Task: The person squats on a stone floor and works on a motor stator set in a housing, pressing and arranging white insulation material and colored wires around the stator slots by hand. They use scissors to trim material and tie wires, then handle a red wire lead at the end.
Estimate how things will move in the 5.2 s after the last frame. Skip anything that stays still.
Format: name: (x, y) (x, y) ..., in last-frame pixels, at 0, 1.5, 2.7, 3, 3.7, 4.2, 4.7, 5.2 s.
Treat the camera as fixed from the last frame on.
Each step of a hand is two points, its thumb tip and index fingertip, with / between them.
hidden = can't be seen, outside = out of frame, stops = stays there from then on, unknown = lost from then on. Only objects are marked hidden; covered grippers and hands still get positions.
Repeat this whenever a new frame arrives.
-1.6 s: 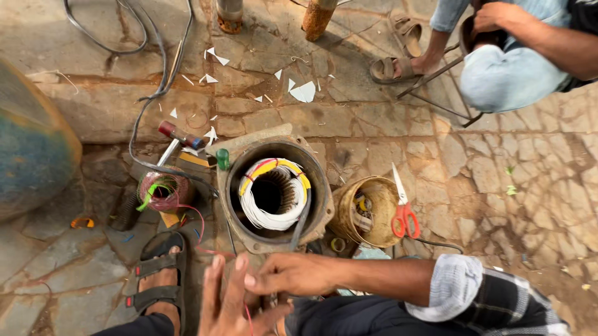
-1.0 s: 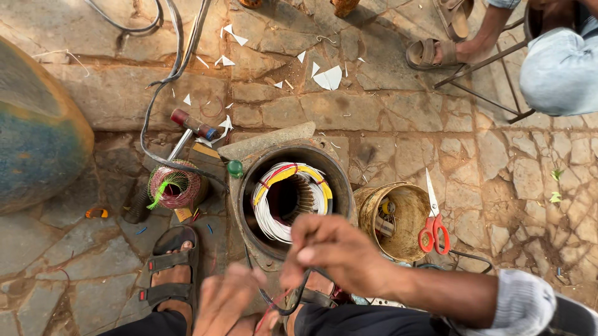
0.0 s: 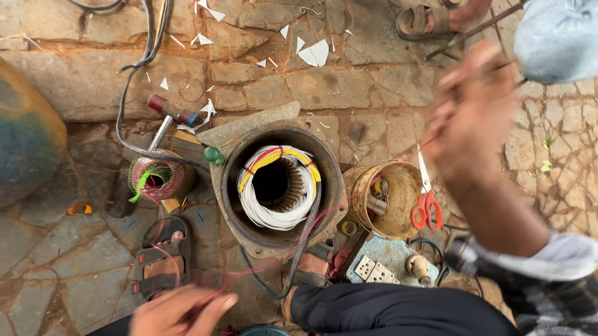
length of red tying string: (313, 229) (260, 244) (240, 238) (238, 209) (233, 211) (225, 196) (241, 220) (244, 218)
left hand: (226, 296)/(213, 285) (206, 248)/(214, 257) (223, 220)/(214, 211) (220, 198)/(214, 211) (234, 203)/(233, 195) (214, 202)/(211, 196) (233, 226)/(241, 204) (209, 241)/(239, 219)
right hand: (474, 63)/(477, 67) (287, 192)/(289, 190) (260, 200)/(262, 194) (257, 186)/(254, 181) (252, 188)/(257, 182) (260, 184)/(259, 179) (253, 189)/(247, 190) (255, 196)/(251, 197)

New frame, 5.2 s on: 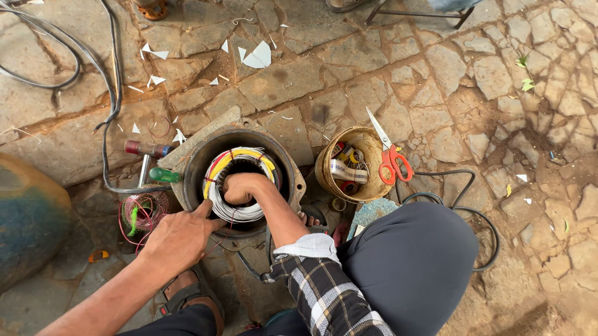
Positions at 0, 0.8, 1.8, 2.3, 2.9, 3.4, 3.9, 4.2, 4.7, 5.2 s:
length of red tying string: (230, 222) (218, 204) (207, 186) (218, 206) (217, 221) (218, 223) (219, 221) (219, 219) (214, 219) (222, 221)
left hand: (199, 250)/(222, 224) (211, 216)/(213, 211) (210, 191)/(214, 187) (224, 205)/(191, 195) (191, 219)/(183, 215) (188, 227)/(181, 225) (190, 212)/(179, 215) (192, 207)/(187, 208) (190, 221)/(207, 213) (192, 231)/(219, 222)
right hand: (235, 200)/(235, 203) (221, 217)/(224, 204) (213, 194)/(207, 179) (237, 181)/(228, 178) (250, 178)/(246, 174) (248, 183)/(254, 176) (246, 193)/(248, 193) (238, 192)/(231, 188) (241, 191)/(238, 188) (234, 196)/(228, 193)

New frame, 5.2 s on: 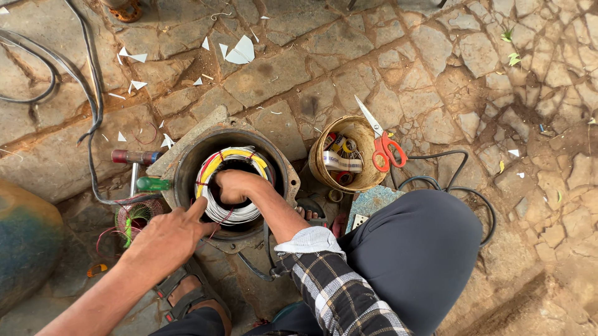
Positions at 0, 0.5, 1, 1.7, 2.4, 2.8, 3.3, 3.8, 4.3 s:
length of red tying string: (220, 224) (222, 213) (215, 213) (222, 216) (219, 215) (217, 209) (218, 222) (223, 205) (218, 214)
left hand: (189, 237)/(216, 225) (205, 228)/(201, 227) (204, 215)/(201, 211) (196, 223)/(219, 218) (201, 221)/(219, 216) (199, 220)/(218, 213) (209, 235)/(199, 242) (206, 191)/(213, 216) (203, 248)/(197, 275)
right hand: (229, 197)/(223, 194) (226, 199)/(222, 193) (221, 214)/(225, 203) (230, 223)/(237, 217) (226, 220)/(236, 213) (224, 221)/(236, 209) (231, 170)/(230, 173) (236, 198)/(241, 194) (234, 187)/(237, 183)

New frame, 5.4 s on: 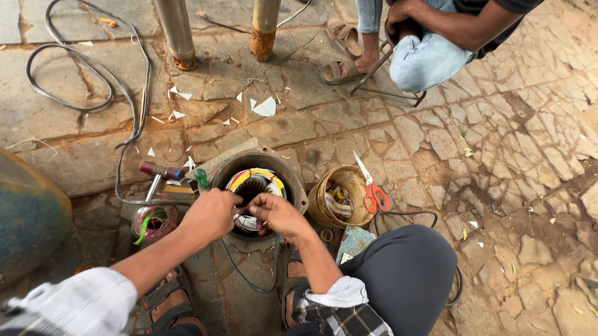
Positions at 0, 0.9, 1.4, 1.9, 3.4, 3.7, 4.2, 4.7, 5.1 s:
red-handled scissors: (369, 183) (369, 183) (369, 183) (369, 183) (301, 205) (224, 268) (229, 242) (233, 232) (232, 238)
length of red tying string: (243, 211) (239, 215) (235, 218) (233, 226) (235, 213) (236, 214) (240, 209) (241, 206) (255, 175)
left hand: (230, 215)/(236, 205) (233, 215)/(232, 210) (228, 229)/(213, 236) (222, 243)/(213, 252) (226, 188)/(225, 187) (242, 181)/(239, 180) (242, 185)/(240, 183) (240, 190)/(238, 188) (248, 172)/(258, 167)
right hand: (250, 208)/(248, 212) (245, 219)/(256, 218) (250, 197)/(254, 200) (250, 196)/(249, 196) (293, 226)/(288, 222) (254, 275)/(214, 303) (259, 250)/(218, 265) (263, 240)/(225, 254) (256, 244)/(229, 267)

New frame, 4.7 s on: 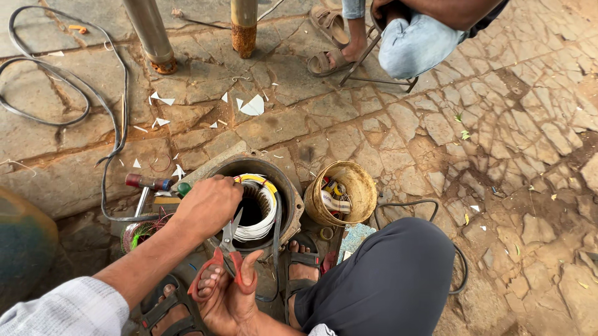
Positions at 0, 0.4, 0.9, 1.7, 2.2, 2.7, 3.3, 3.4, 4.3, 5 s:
red-handled scissors: (226, 245) (226, 251) (357, 153) (367, 180) stops
length of red tying string: (234, 215) (245, 183) (211, 184) (254, 180) (238, 217) (242, 199) (250, 184) (248, 167) (232, 171) (294, 265)
left hand: (231, 199)/(229, 197) (236, 180)/(247, 174) (187, 177)/(191, 171) (244, 179)/(220, 200) (214, 203)/(209, 199) (225, 206)/(230, 200) (241, 187)/(242, 184) (232, 179)/(234, 178) (229, 193)/(251, 196) (292, 283)/(285, 273)
right hand: (259, 249)/(220, 268) (253, 253)/(226, 281) (356, 170)/(358, 164) (294, 165)/(287, 152) (273, 183)/(262, 183) (263, 209)/(261, 192) (256, 188)/(249, 174) (265, 169)/(259, 157) (262, 167)/(255, 159) (267, 202)/(262, 199)

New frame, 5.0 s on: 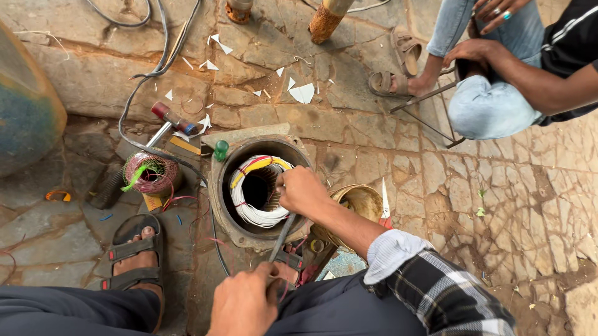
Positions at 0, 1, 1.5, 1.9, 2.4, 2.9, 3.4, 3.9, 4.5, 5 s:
length of red tying string: (283, 266) (270, 230) (276, 227) (262, 223) (262, 223) (256, 196) (287, 247) (283, 222) (262, 205) (250, 220)
left hand: (275, 283)/(271, 270) (257, 256)/(268, 230) (254, 244)/(252, 243) (264, 233)/(267, 229) (259, 221)/(256, 214) (252, 222)/(253, 214) (276, 222)/(270, 227) (268, 229)/(267, 228) (258, 224)/(249, 233) (250, 230)/(247, 229)
right hand: (282, 192)/(278, 187) (263, 211)/(263, 212) (259, 219)/(258, 221) (251, 208)/(251, 209) (258, 231)/(260, 222) (259, 210)/(268, 200) (315, 265)/(332, 263) (278, 186)/(268, 190) (281, 193)/(279, 192) (267, 214)/(258, 214)

